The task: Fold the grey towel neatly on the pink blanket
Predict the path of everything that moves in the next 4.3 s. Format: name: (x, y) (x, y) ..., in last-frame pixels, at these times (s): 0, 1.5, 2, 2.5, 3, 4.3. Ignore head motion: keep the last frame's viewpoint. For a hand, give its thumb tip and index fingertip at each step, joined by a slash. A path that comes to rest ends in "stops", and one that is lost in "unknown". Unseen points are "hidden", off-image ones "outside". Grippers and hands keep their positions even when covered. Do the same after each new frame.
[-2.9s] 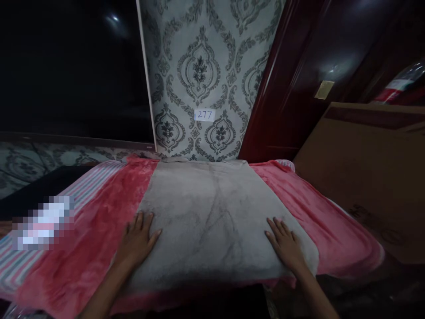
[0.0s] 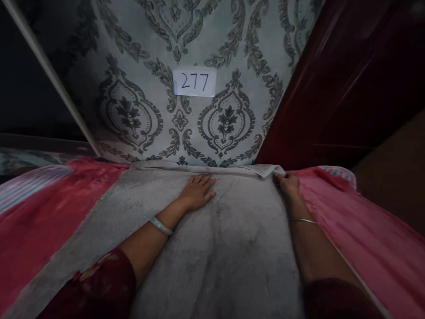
grey towel: (198, 244) (207, 244) stops
left hand: (215, 193)/(216, 181) (139, 164)/(138, 161) (194, 192)/(195, 179) (161, 178)/(160, 173) (223, 233)/(234, 215) (195, 194)/(199, 182)

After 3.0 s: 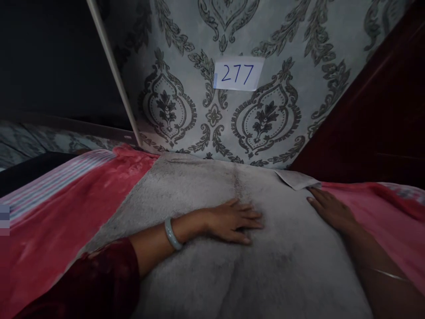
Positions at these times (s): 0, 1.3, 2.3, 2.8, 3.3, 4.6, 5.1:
grey towel: (224, 243) (224, 243) (221, 302) (224, 263) outside outside outside
left hand: (250, 237)/(262, 220) (220, 191)/(223, 179) outside/(63, 274) unknown
right hand: (307, 196)/(306, 188) (319, 213)/(319, 204) outside unknown

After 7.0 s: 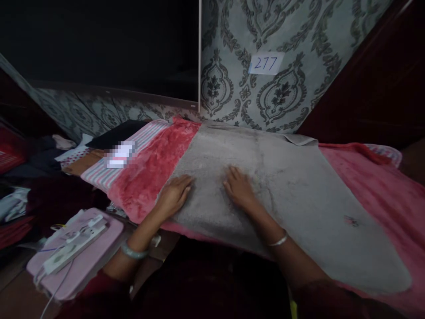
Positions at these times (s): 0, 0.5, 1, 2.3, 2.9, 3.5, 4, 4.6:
left hand: (190, 188)/(194, 180) (194, 183)/(194, 171) (198, 162)/(200, 155) (204, 156)/(202, 149) (211, 148)/(210, 142) stops
right hand: (224, 182)/(223, 170) (229, 188)/(232, 175) (210, 164)/(208, 154) (286, 169)/(291, 164) (216, 149)/(215, 144) (296, 154)/(302, 151) (236, 140)/(237, 135) (307, 161)/(310, 159)

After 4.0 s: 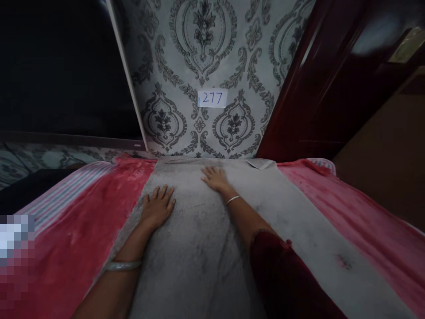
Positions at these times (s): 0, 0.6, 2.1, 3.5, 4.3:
left hand: (172, 200)/(172, 189) (174, 198)/(174, 188) (137, 313)/(143, 271) (174, 287)/(176, 255) (174, 286)/(174, 250)
right hand: (202, 178)/(202, 171) (278, 192)/(279, 187) outside/(173, 313) (301, 280)/(298, 253) (398, 288)/(391, 281)

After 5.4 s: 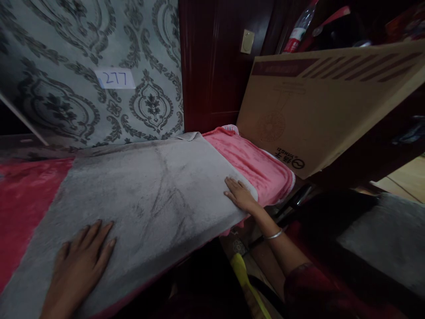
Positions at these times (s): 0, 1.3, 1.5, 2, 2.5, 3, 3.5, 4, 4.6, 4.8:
left hand: (108, 241)/(110, 225) (109, 241)/(109, 225) (108, 241)/(109, 225) (113, 244)/(114, 227) (117, 259)/(114, 237) (73, 280)/(81, 262) (75, 200)/(78, 191) (76, 204)/(81, 195) (76, 195)/(84, 192) (86, 180)/(87, 173)
right hand: (222, 193)/(222, 182) (213, 195)/(216, 183) (211, 196)/(212, 184) (227, 207)/(225, 195) (189, 225)/(186, 210) (190, 225)/(187, 211) (132, 213)/(131, 199) (101, 202)/(107, 189) (176, 164)/(179, 160) (122, 178)/(121, 169)

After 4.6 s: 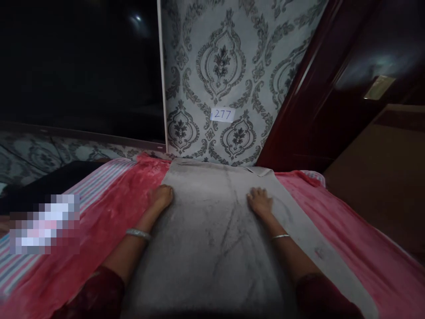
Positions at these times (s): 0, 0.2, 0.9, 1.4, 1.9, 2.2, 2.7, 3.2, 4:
left hand: (171, 190)/(173, 188) (178, 180)/(179, 174) (180, 182)/(180, 176) (182, 180)/(180, 174) (182, 179)/(181, 174) (184, 183)/(182, 180) (181, 246)/(185, 226) (183, 242)/(182, 223) (183, 242)/(182, 223)
right hand: (247, 194)/(250, 189) (201, 189)/(200, 180) (255, 181)/(257, 176) (228, 200)/(227, 190) (286, 209)/(288, 202) (286, 209)/(288, 204) (229, 247)/(228, 225) (335, 284)/(327, 262) (321, 258)/(317, 242)

